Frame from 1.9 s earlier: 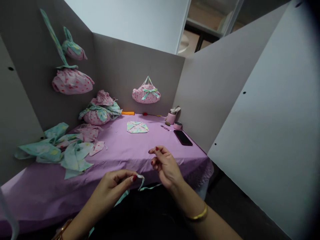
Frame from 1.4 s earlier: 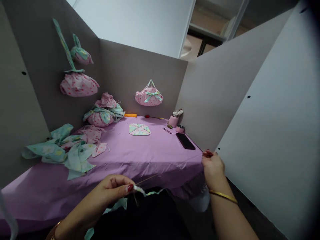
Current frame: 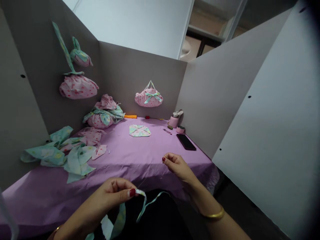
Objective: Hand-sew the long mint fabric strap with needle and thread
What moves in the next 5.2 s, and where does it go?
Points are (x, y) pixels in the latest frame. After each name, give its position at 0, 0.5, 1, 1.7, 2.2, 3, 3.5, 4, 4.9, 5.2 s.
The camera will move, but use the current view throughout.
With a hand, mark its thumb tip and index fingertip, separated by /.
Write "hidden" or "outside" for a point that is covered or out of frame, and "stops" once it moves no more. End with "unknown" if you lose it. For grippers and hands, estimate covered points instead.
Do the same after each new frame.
long mint fabric strap: (138, 192) (142, 113) (140, 121) (140, 133) (139, 134) stops
sewing needle with thread: (162, 161) (177, 97) (176, 103) (142, 131) (142, 131) (140, 133) (139, 133) (139, 134) (140, 131) (152, 127)
left hand: (138, 187)/(139, 194) (141, 112)/(142, 113) (142, 120)/(140, 123) (140, 131)/(140, 136) (138, 133)/(139, 136) (138, 134)/(139, 136) (138, 134)/(139, 137) (138, 134)/(141, 135) (139, 132)/(143, 134) (135, 131)/(136, 134)
right hand: (163, 156)/(166, 161) (179, 94)/(178, 97) (170, 102)/(170, 105) (140, 131)/(142, 134) (142, 131)/(141, 132) (141, 135)/(137, 133) (141, 135)/(137, 133) (141, 135)/(137, 134) (139, 130)/(137, 130) (153, 127)/(154, 129)

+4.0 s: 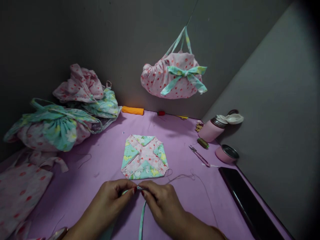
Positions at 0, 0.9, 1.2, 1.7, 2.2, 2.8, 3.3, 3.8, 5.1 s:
long mint fabric strap: (139, 189) (139, 192) (136, 181) (126, 173) (138, 186) (139, 187) (137, 183) (134, 180) (136, 185)
sewing needle with thread: (141, 187) (141, 185) (177, 177) (257, 191) (145, 172) (194, 146) (153, 161) (160, 162) hidden
left hand: (137, 188)/(144, 191) (139, 190)/(148, 194) (130, 179)/(134, 181) (123, 171)/(126, 171) (132, 184)/(139, 185) (136, 187)/(138, 195) (134, 184)/(134, 191) (133, 180)/(132, 187) (134, 184)/(136, 189)
right hand: (145, 193)/(135, 184) (139, 189)/(136, 174) (180, 179)/(180, 180) (275, 192)/(273, 204) (150, 173)/(147, 176) (200, 135)/(208, 142) (154, 160)/(155, 160) (160, 158)/(162, 165) unknown

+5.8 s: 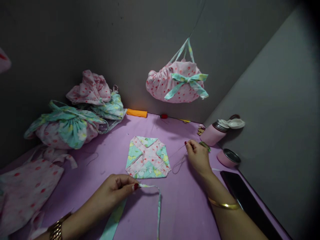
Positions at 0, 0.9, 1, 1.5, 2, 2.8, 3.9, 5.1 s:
sewing needle with thread: (185, 145) (167, 151) (146, 174) (144, 180) (141, 183) (140, 184) (140, 184) (138, 180)
right hand: (187, 143)/(187, 149) (172, 152)/(171, 154) (152, 170)/(153, 179) (147, 178)/(147, 181) (145, 185)/(138, 189) (145, 187)/(134, 187) (144, 186)/(135, 186) (136, 183)/(133, 179)

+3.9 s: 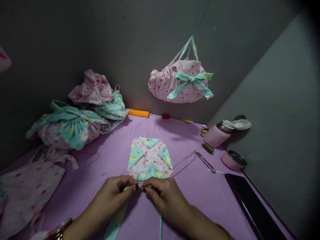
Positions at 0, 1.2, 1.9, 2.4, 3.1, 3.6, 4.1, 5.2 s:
long mint fabric strap: (141, 185) (138, 187) (136, 178) (132, 175) (142, 184) (144, 191) (142, 186) (140, 180)
sewing needle with thread: (142, 187) (140, 183) (213, 157) (184, 165) (147, 175) (158, 168) (202, 155) (179, 184)
left hand: (139, 185)/(142, 190) (139, 189)/(143, 200) (131, 178)/(137, 184) (128, 172)/(134, 178) (136, 185)/(143, 187) (142, 189)/(146, 196) (140, 185)/(140, 192) (139, 180)/(139, 186)
right hand: (147, 189)/(137, 189) (138, 186)/(135, 181) (217, 148)/(209, 143) unknown

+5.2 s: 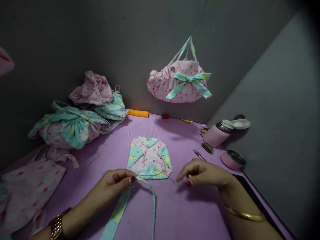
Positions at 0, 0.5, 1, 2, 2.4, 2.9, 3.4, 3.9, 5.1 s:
long mint fabric strap: (138, 178) (141, 186) (142, 189) (141, 191) (142, 188) (141, 186) (140, 185) (140, 185) (139, 189)
sewing needle with thread: (177, 183) (157, 171) (191, 148) (143, 191) (144, 187) (144, 186) (142, 186) (142, 186) (138, 185)
left hand: (137, 179)/(137, 184) (140, 185)/(142, 193) (141, 187)/(140, 196) (140, 189)/(141, 197) (141, 186)/(140, 193) (139, 185)/(139, 192) (140, 185)/(140, 192) (139, 185)/(140, 192) (140, 193)/(148, 204)
right hand: (184, 182)/(177, 180) (159, 168)/(162, 176) (194, 147)/(194, 151) (144, 191)/(144, 197) (148, 185)/(147, 188) (149, 188)/(144, 194) (146, 190)/(136, 194) (146, 190)/(137, 193) (139, 183)/(134, 177)

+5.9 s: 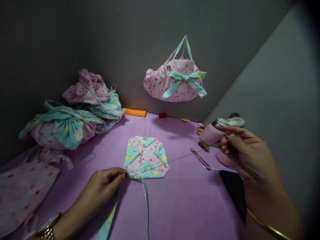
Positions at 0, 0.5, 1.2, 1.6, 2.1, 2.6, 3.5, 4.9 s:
long mint fabric strap: (130, 173) (129, 173) (140, 188) (139, 189) (139, 190) (140, 193) (138, 192) (136, 186)
sewing needle with thread: (218, 144) (130, 211) (148, 174) (187, 153) (152, 172) (173, 153) (140, 191) (138, 186)
left hand: (127, 174)/(131, 178) (126, 171)/(132, 172) (136, 190)/(142, 196) (136, 190)/(139, 198) (137, 190)/(137, 199) (137, 191)/(138, 199) (136, 191)/(139, 199) (136, 186)/(136, 193)
right hand: (224, 133)/(224, 128) outside (148, 166)/(150, 169) (191, 145)/(197, 148) (159, 171)/(158, 167) (174, 151)/(176, 158) (143, 190)/(141, 196) (144, 190)/(136, 198)

